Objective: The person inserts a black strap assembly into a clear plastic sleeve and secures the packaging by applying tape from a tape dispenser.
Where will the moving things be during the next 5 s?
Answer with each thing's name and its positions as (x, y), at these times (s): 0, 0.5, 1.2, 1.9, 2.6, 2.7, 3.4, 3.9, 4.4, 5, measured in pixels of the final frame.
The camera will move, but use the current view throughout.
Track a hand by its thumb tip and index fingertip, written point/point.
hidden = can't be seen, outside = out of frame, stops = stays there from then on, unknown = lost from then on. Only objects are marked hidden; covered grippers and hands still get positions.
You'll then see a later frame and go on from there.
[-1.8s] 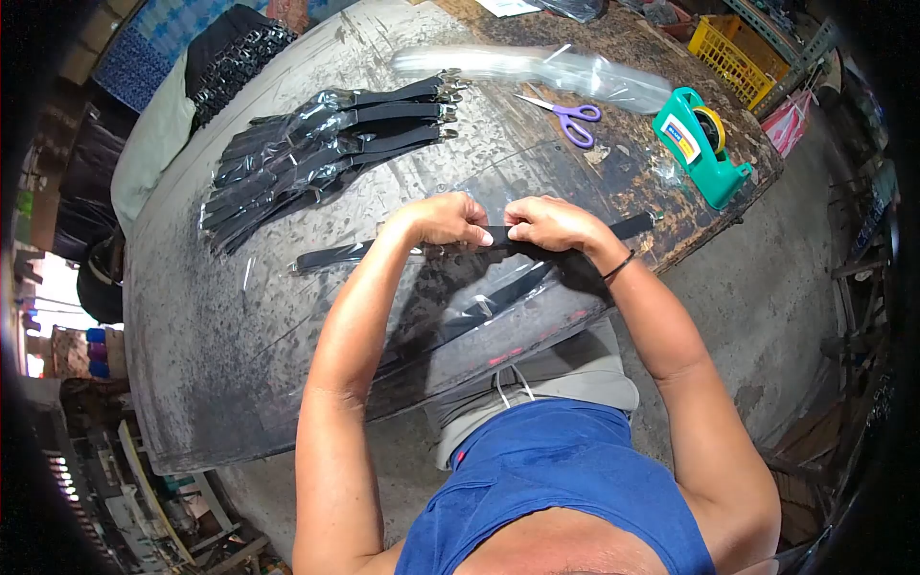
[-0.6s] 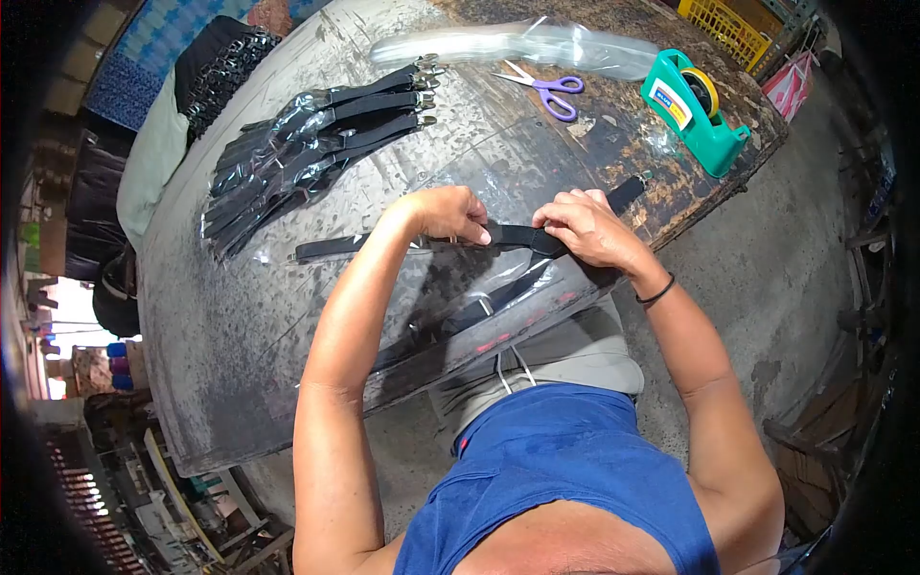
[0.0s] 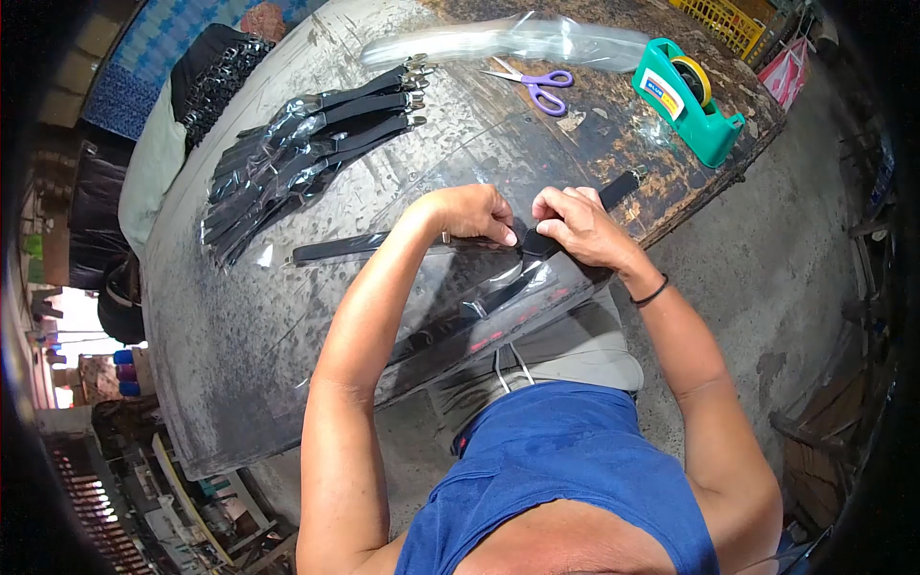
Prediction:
black Y-shaped suspender strap: (535, 243) (542, 235) (483, 296) (483, 296) (545, 232) (544, 236) (534, 246) stops
clear plastic sleeve: (377, 241) (392, 235) (416, 226) stops
clear plastic sleeve: (436, 331) (436, 331) (436, 331) (436, 331) (436, 331) (469, 310) (402, 348) (412, 345) (414, 345) (421, 337)
left hand: (509, 244)/(498, 241) (532, 244)/(518, 231) (422, 385)/(419, 379) (294, 288)/(286, 278) (411, 311)/(401, 288) (449, 333)/(439, 304) (491, 277)/(477, 278) (504, 262)/(491, 268) (514, 264)/(502, 268) (513, 254)/(501, 247)
right hand: (542, 229)/(540, 217) (547, 218)/(544, 209) outside outside (571, 231)/(564, 208) (569, 240)/(563, 217) (562, 248)/(561, 230) stops

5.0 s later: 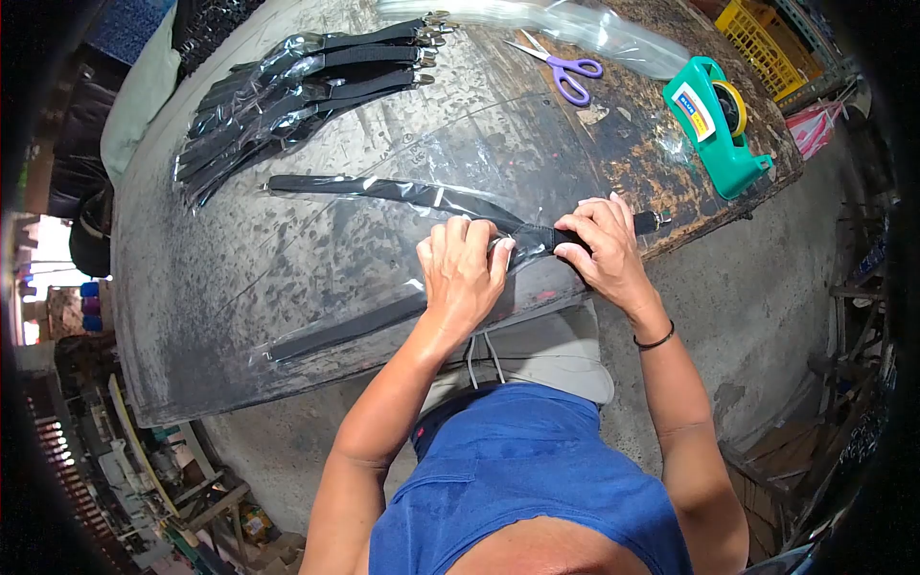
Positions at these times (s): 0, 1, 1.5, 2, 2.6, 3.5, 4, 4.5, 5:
left hand: (505, 244)/(492, 234) (536, 311)/(521, 251) (536, 311)/(522, 251) (537, 312)/(522, 252) stops
right hand: (561, 251)/(564, 228) (560, 250)/(562, 227) (560, 247)/(561, 227) (536, 202)/(547, 198) (541, 194)/(552, 192) unknown

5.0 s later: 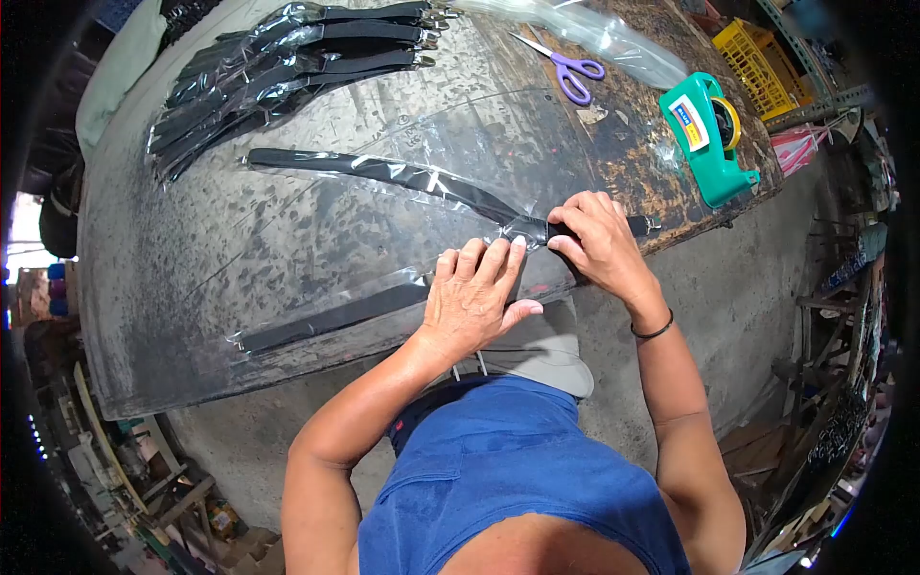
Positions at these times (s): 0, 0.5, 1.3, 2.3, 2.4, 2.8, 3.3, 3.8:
clear plastic sleeve: (381, 303) (375, 305) hidden (422, 285) stops
right hand: (558, 240)/(559, 220) (528, 197)/(537, 192) (522, 196)/(533, 186) (554, 214)/(559, 199) (559, 233)/(566, 218) (542, 273)/(539, 246) (540, 276)/(538, 247) (538, 282)/(540, 245)

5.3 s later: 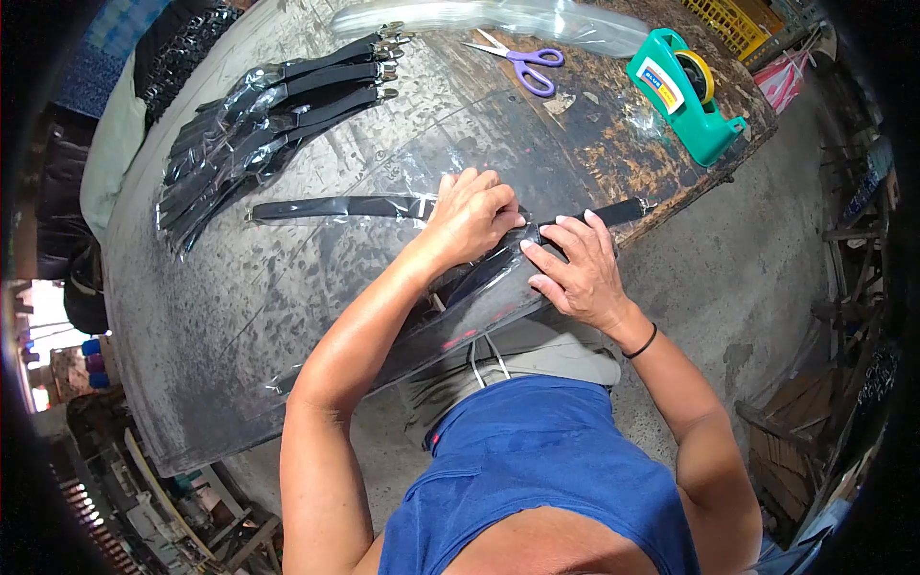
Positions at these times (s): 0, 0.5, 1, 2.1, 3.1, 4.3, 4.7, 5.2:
piece of clear tape: hidden hidden hidden hidden hidden (724, 108) (742, 123) (739, 130)
left hand: (517, 221)/(507, 215) (518, 225)/(509, 216) (515, 230)/(512, 203) (521, 293)/(511, 243) stops
right hand: (535, 281)/(530, 249) (534, 281)/(529, 245) (535, 279)/(529, 247) (537, 276)/(533, 232) (538, 279)/(532, 237) (721, 100)/(720, 105) (739, 125)/(745, 117) (740, 134)/(742, 124)

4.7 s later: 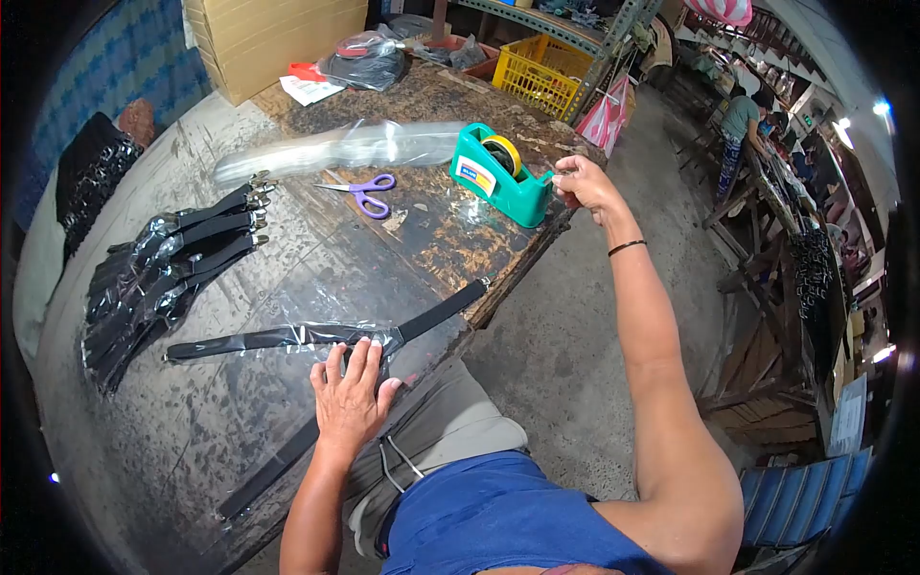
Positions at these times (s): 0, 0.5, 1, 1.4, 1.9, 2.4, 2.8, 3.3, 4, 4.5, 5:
piece of clear tape: (553, 174) (553, 181) hidden hidden hidden hidden hidden hidden (378, 332) stops
right hand: (550, 177)/(556, 167) (553, 185)/(555, 175) (535, 288)/(536, 273) (466, 390)/(463, 380) (469, 396)/(473, 382) (487, 378)/(492, 394) (474, 387)/(481, 398) (475, 367)/(481, 366) (387, 341)/(390, 331) stops

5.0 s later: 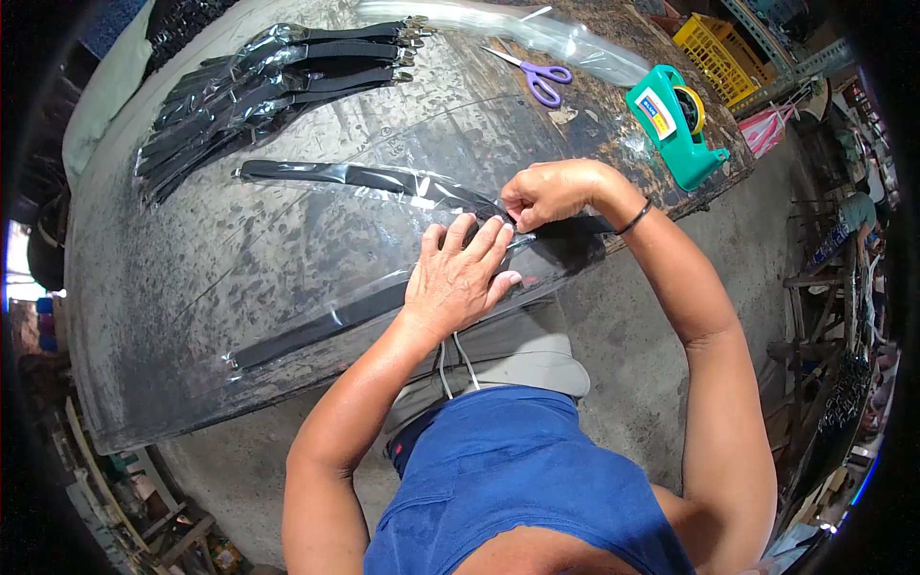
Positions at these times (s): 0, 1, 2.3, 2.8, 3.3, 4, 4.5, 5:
piece of clear tape: hidden hidden hidden (704, 136) (723, 152) (728, 154) (721, 158) (671, 218)
right hand: (522, 231)/(523, 219) (525, 270)/(521, 209) (679, 182)/(683, 167) (708, 138)/(705, 142) (723, 156)/(725, 146) (728, 158)/(728, 144) (719, 165)/(724, 147) (663, 245)/(675, 212)

